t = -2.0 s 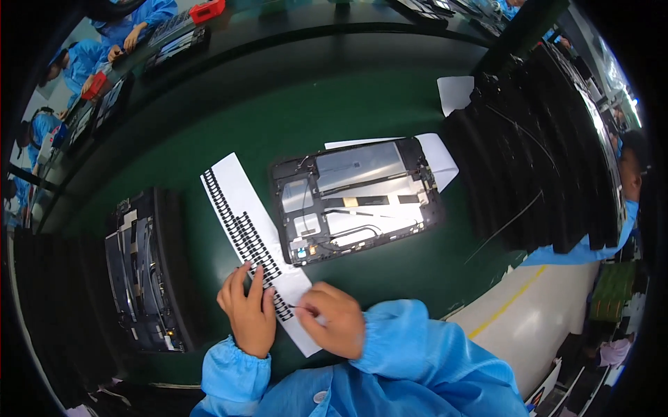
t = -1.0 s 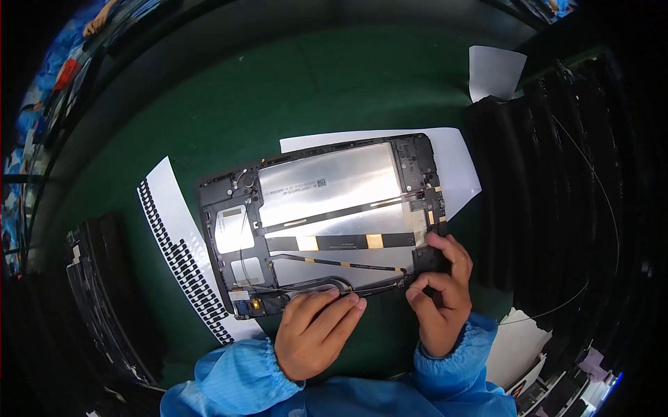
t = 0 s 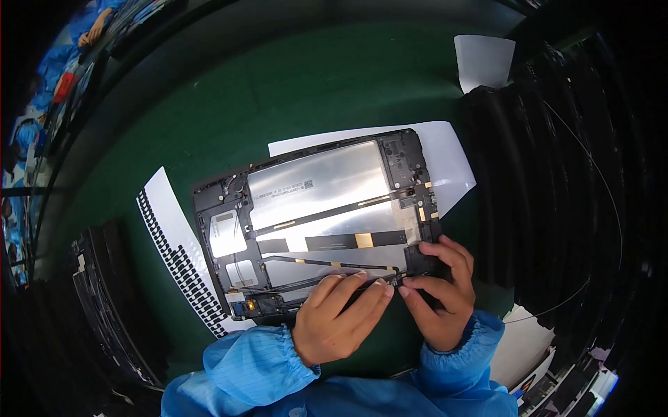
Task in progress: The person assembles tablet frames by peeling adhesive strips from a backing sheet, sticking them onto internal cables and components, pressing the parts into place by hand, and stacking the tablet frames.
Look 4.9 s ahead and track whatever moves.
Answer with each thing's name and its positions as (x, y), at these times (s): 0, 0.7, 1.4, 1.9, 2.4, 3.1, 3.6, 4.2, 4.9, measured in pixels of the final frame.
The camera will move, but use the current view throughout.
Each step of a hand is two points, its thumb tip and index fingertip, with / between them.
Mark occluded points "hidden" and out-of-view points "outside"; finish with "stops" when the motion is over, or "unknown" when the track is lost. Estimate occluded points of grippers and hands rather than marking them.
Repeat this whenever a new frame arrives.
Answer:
black tablet frame with silver battery: (317, 222) (313, 232) (315, 204) (324, 203) (316, 217) (151, 337) (112, 327) (102, 324) (111, 311)
left hand: (370, 311)/(386, 291) (291, 335)/(297, 322) (283, 295)/(293, 276) (291, 298)/(298, 281) (238, 277)/(205, 247) (188, 397)/(141, 376) (164, 378)/(144, 383) (132, 379)/(116, 375) (116, 331)/(97, 324)
right hand: (404, 290)/(407, 284) (407, 296)/(411, 289) (300, 289)/(303, 284) (311, 275)/(318, 278) (424, 251)/(445, 224) (328, 369)/(342, 314) (93, 239)/(96, 230) (138, 302)/(127, 287) (162, 352)/(141, 341)

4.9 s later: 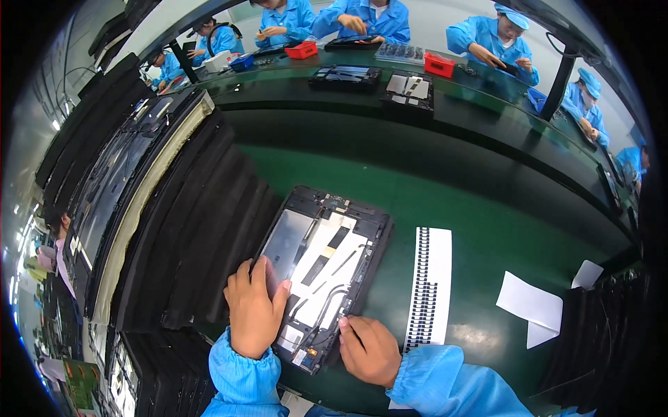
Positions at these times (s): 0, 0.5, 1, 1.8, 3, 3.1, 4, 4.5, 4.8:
black tablet frame with silver battery: (322, 273) (319, 275) (320, 274) (317, 274) (343, 271) stops
right hand: (343, 339)/(343, 319) (339, 352)/(345, 322) (335, 350)/(341, 318) (336, 304)/(368, 268) outside/(514, 401) outside unknown

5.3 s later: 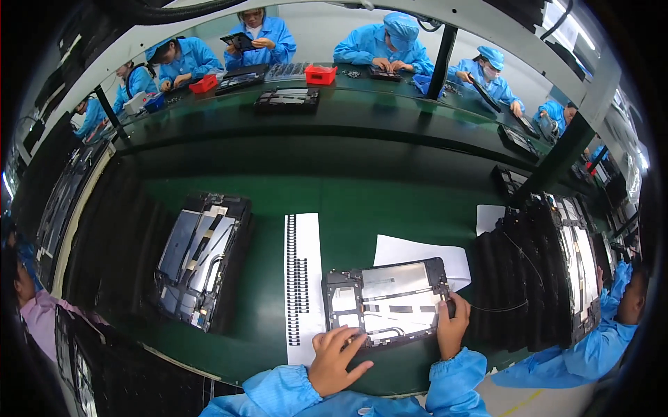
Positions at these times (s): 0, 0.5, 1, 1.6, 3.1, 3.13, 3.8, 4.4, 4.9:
black tablet frame with white tape: (386, 302) (402, 292) (402, 292) (402, 292) (385, 304) (384, 303) (385, 304) (198, 263) (193, 261)
left hand: (368, 366)/(364, 339) (306, 293)/(298, 269) (303, 286)/(296, 264) (306, 291)/(293, 265) (356, 367)/(367, 356) (354, 368)/(365, 355) (357, 365)/(328, 318) (240, 331)/(192, 321) (176, 334)/(154, 326)
right hand: (443, 304)/(451, 295) (316, 270)/(320, 269) (304, 262)/(309, 261) (307, 269)/(312, 272) (409, 352)/(414, 350) (417, 351)/(421, 350) (452, 326)/(451, 328) (270, 213)/(269, 213) (254, 192)/(251, 192)

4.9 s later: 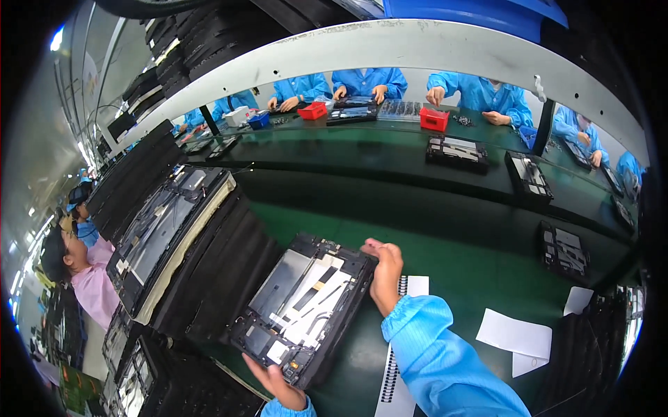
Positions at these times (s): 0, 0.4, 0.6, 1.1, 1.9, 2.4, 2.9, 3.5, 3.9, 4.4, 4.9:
black tablet frame with silver battery: (565, 251) (565, 251) (565, 251) (565, 251) (565, 251) (565, 251) (565, 251) (519, 251) (509, 330) (475, 377) (474, 376)
left hand: (266, 373)/(240, 356) (278, 357)/(245, 348) outside/(251, 387) (601, 298)/(606, 269) (605, 316)/(610, 273) (399, 386)/(391, 361) (452, 360)/(454, 329) (491, 267)/(479, 237) (446, 378)/(442, 330) (406, 410)/(405, 374) (419, 411)/(414, 375)
right hand: (379, 249)/(376, 247) (388, 250)/(381, 248) (452, 308)/(446, 296) unknown

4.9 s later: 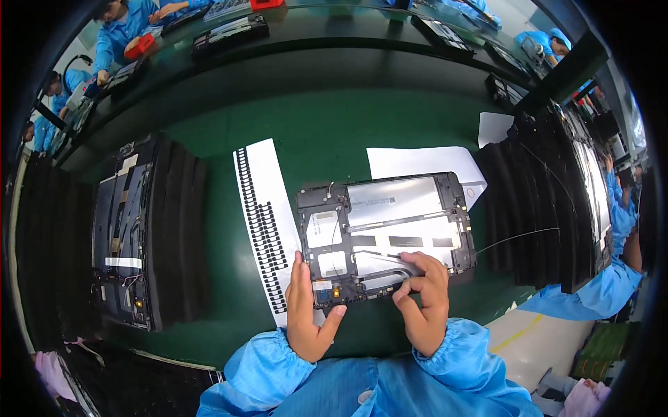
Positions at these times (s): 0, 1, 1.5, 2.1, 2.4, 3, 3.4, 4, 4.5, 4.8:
black tablet frame with silver battery: (384, 238) (383, 234) (383, 235) (386, 232) (397, 220) (397, 220) (382, 237) stops
left hand: (340, 307)/(303, 263) (360, 314)/(375, 295) (362, 316)/(378, 300) (361, 315)/(377, 300) (273, 243)/(257, 216) (286, 228)/(272, 209) (372, 308)/(384, 285) (406, 318)/(416, 297) (415, 312)/(427, 294) (415, 312)/(425, 294)
right hand: (397, 296)/(402, 292) (394, 303)/(401, 299) (394, 304)/(398, 296) (399, 298)/(397, 288) (277, 232)/(270, 220) (240, 224)/(245, 217) (466, 293)/(469, 289) (446, 287)/(450, 283) (453, 292)/(456, 283) (447, 290)/(449, 282)

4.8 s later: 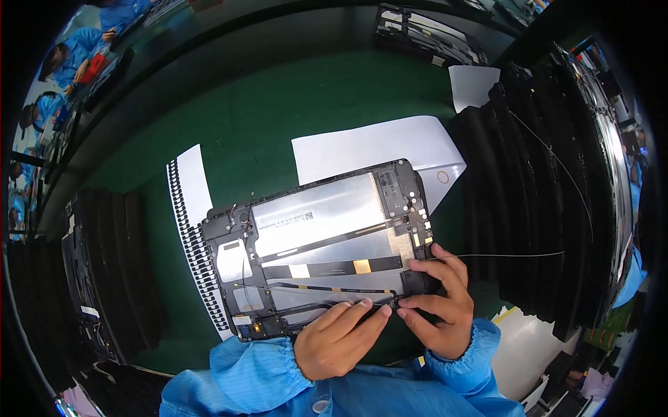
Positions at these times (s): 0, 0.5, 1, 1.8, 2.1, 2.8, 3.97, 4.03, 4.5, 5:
black tablet frame with silver battery: (318, 250) (319, 250) (324, 253) (96, 312) (84, 290) (75, 294) stops
black tablet frame with silver battery: (430, 36) (430, 36) (430, 36) (430, 36) (430, 36) (361, 49) (311, 255) stops
left hand: (365, 337)/(376, 316) (370, 338)/(382, 322) (259, 350)/(256, 334) (143, 390)/(97, 361) (129, 352)/(116, 354) (284, 65)/(257, 44) (230, 265)/(208, 240) (235, 262)/(212, 237) (228, 257)/(207, 233) (221, 284)/(200, 257)
right hand: (406, 311)/(407, 304) (403, 314)/(405, 306) (408, 299)/(414, 294) (226, 278)/(222, 155) (81, 201)/(77, 183) (419, 66)/(434, 75) (228, 234)/(229, 228) (216, 229)/(222, 223) (208, 220)/(214, 216) (237, 296)/(242, 296)

